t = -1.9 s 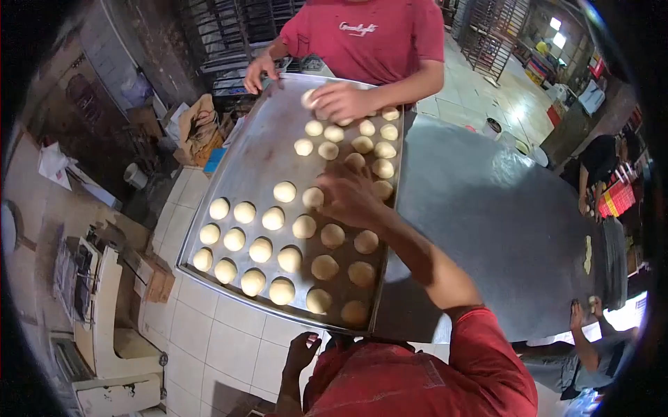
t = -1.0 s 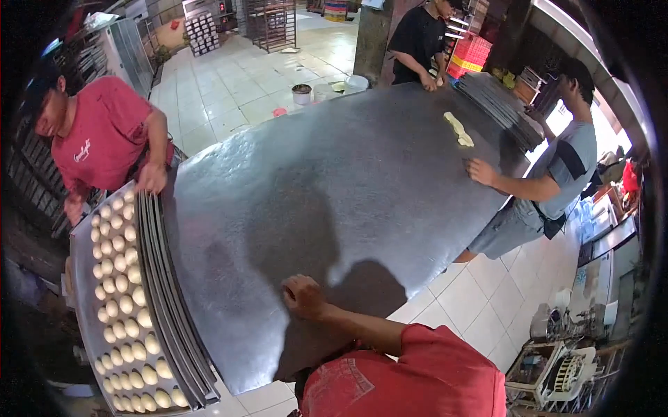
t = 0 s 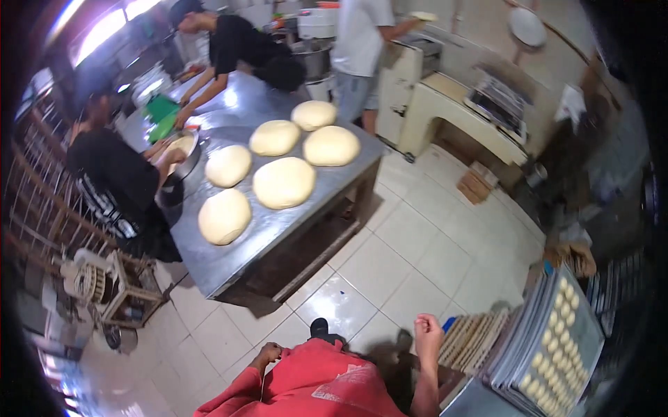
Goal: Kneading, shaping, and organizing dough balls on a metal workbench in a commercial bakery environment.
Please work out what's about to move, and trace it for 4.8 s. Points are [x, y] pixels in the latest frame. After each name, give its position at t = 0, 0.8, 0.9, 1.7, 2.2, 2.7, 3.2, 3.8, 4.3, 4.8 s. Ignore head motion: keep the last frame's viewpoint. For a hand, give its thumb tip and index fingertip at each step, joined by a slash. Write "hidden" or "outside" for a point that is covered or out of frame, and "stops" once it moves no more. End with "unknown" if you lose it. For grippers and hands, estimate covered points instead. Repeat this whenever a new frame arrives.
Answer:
large pale dough ball: [224, 216] [224, 216] [224, 216] [218, 237] [228, 255] [226, 251] [238, 253] [232, 247] [241, 257] [235, 256]
left hand: [285, 348]/[285, 350] [232, 296]/[238, 293] [220, 288]/[223, 284] [198, 253]/[200, 246] [236, 241]/[224, 227] [211, 240]/[201, 231] [227, 251]/[209, 243] [213, 244]/[206, 231] [249, 273]/[233, 266] [230, 279]/[225, 265]
right hand: [419, 325]/[417, 321] [294, 247]/[287, 237] [272, 233]/[268, 219] [234, 220]/[234, 207] [243, 269]/[229, 258] [208, 231]/[202, 225] [227, 245]/[217, 238] [226, 234]/[217, 219] [254, 261]/[245, 243] [245, 249]/[249, 245]

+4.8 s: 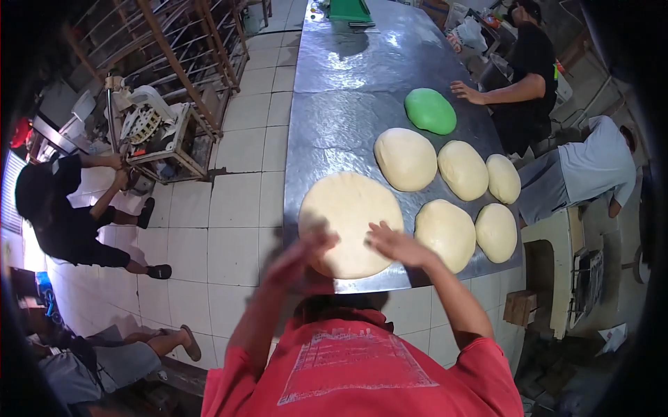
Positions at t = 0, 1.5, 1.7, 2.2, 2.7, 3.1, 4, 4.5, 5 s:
large pale dough ball: [351, 224] [346, 225] [354, 240] [353, 98] [341, 100] stops
large pale dough ball: [445, 236] [445, 236] [445, 236] [445, 236] [445, 236] [445, 236] [446, 238] [407, 233] [398, 241]
left hand: [343, 262]/[341, 233] [335, 205]/[325, 196] [326, 245]/[323, 230] [321, 76]/[304, 64] [288, 173]/[281, 164] [327, 230]/[328, 223] [435, 227]/[429, 225] [358, 248]/[344, 232] [373, 235]/[366, 225]
right hand: [376, 237]/[375, 227] [359, 200]/[360, 188] [387, 230]/[378, 218] [411, 68]/[408, 51] [442, 198]/[441, 190] [482, 235]/[502, 224] [464, 240]/[456, 230] [436, 241]/[443, 220] [417, 229]/[415, 209]

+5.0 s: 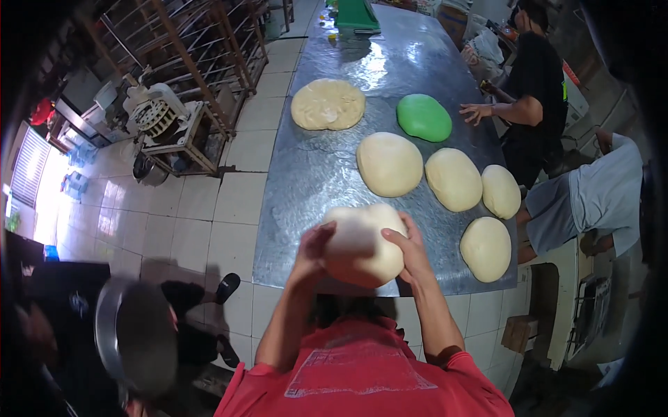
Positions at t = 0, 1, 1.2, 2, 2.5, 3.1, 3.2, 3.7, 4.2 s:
large pale dough ball: [363, 245] [340, 230] [332, 229] [342, 228] [338, 234] [342, 232] [340, 236] [339, 233] [337, 242]
left hand: [333, 235]/[332, 226] [340, 222]/[323, 201] [336, 244]/[311, 220] [363, 223]/[355, 197] [332, 242]/[318, 215] [331, 246]/[314, 222] [327, 233]/[309, 209] [318, 198]/[305, 189] [303, 239]/[301, 228]
right hand: [383, 233]/[387, 215] [334, 209]/[329, 196] [331, 216]/[332, 191] [360, 228]/[365, 204] [350, 271]/[352, 246] [358, 229]/[364, 205] [352, 227]/[358, 201] [368, 215]/[370, 212] [370, 253]/[364, 227]

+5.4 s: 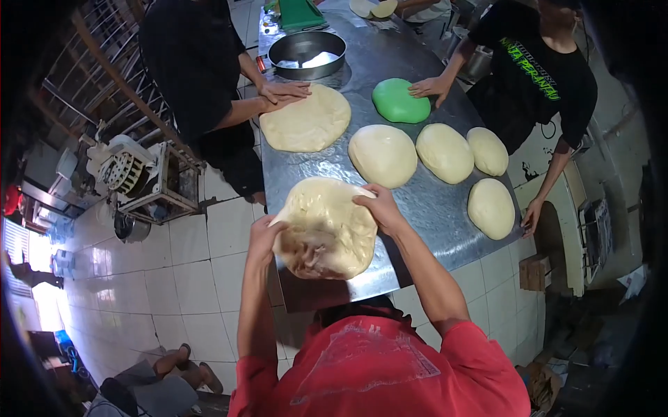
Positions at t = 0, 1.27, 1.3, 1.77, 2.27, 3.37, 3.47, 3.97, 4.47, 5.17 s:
left hand: [289, 223]/[285, 221] [312, 271]/[291, 256] [310, 271]/[289, 256] [359, 273]/[348, 265] [402, 252]/[400, 245] [338, 275]/[335, 266] [332, 266]/[329, 257] [294, 271]/[294, 265] [307, 267]/[305, 261] [403, 246]/[402, 241]
right hand: [356, 201]/[362, 190] [420, 225]/[431, 202] [424, 231]/[434, 207] [412, 270]/[407, 244] [482, 198]/[490, 184] [403, 125]/[408, 114] [371, 141]/[379, 119] [365, 146]/[375, 128] [442, 192]/[447, 184] [520, 217]/[520, 215]

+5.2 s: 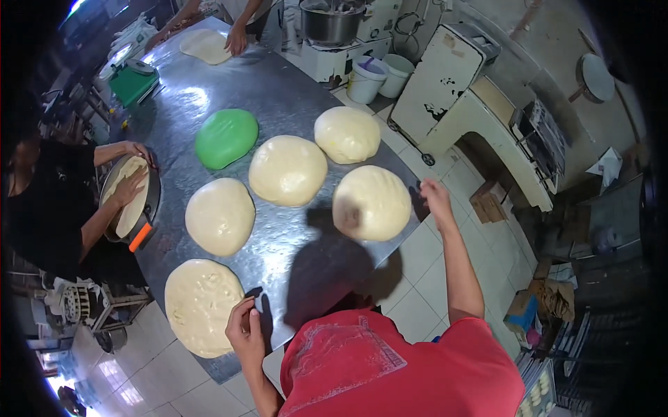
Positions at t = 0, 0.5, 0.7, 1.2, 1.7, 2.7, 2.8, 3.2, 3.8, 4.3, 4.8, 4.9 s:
large pale dough ball: [372, 203] [367, 201] [363, 224] [294, 266] [295, 268] [296, 266] [300, 264] [295, 262] [293, 256] [298, 260] [300, 274] [290, 290]
left hand: [257, 309]/[258, 302] [343, 182]/[342, 189] [336, 211]/[336, 211] [270, 272]/[258, 276] [263, 284]/[249, 281] [290, 270]/[261, 263] [285, 273]/[255, 265] [301, 249]/[272, 234] [275, 255]/[280, 247] [256, 257]/[244, 261] [278, 286]/[273, 271] [257, 314]/[251, 294]
right hand: [420, 186]/[422, 180] [382, 189]/[385, 181] [384, 223]/[371, 202] [321, 250]/[321, 227] [332, 240]/[319, 218] [302, 262]/[284, 237] [313, 255]/[293, 231] [295, 255]/[274, 234] [322, 259]/[307, 233] [320, 218]/[321, 206] [312, 254]/[300, 240] [312, 263]/[295, 243]

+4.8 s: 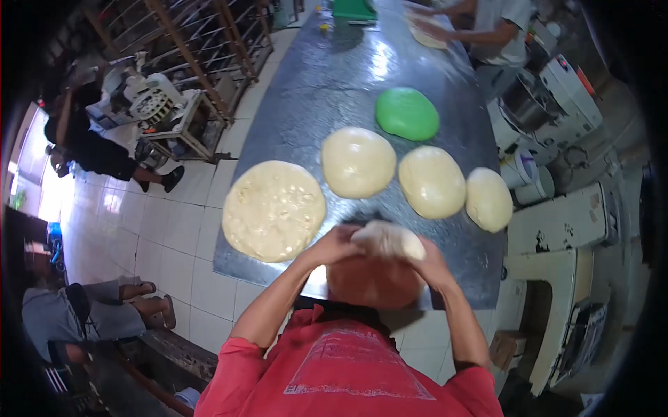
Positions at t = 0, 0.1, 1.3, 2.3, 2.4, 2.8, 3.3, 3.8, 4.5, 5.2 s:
large pale dough ball: [377, 263] [368, 267] [285, 123] stops
large pale dough ball: [358, 163] [358, 163] [365, 166] [378, 254] [374, 252] [370, 248] [374, 242] [379, 242] [371, 242] [381, 249]
left hand: [356, 256]/[361, 241] [325, 260]/[334, 241] [325, 138]/[318, 134] [391, 241]/[385, 216] [403, 250]/[401, 225] [376, 229]/[377, 213] [359, 247]/[330, 226] [375, 211]/[357, 188] [371, 235]/[348, 215] [364, 266]/[342, 242]
right hand: [403, 259]/[402, 240] [408, 265]/[407, 240] [379, 125]/[384, 126] [382, 265]/[382, 237] [371, 272]/[366, 246] [372, 248]/[363, 233] [377, 221]/[374, 194] [396, 253]/[406, 224] [382, 266]/[386, 237] [389, 242]/[394, 216]

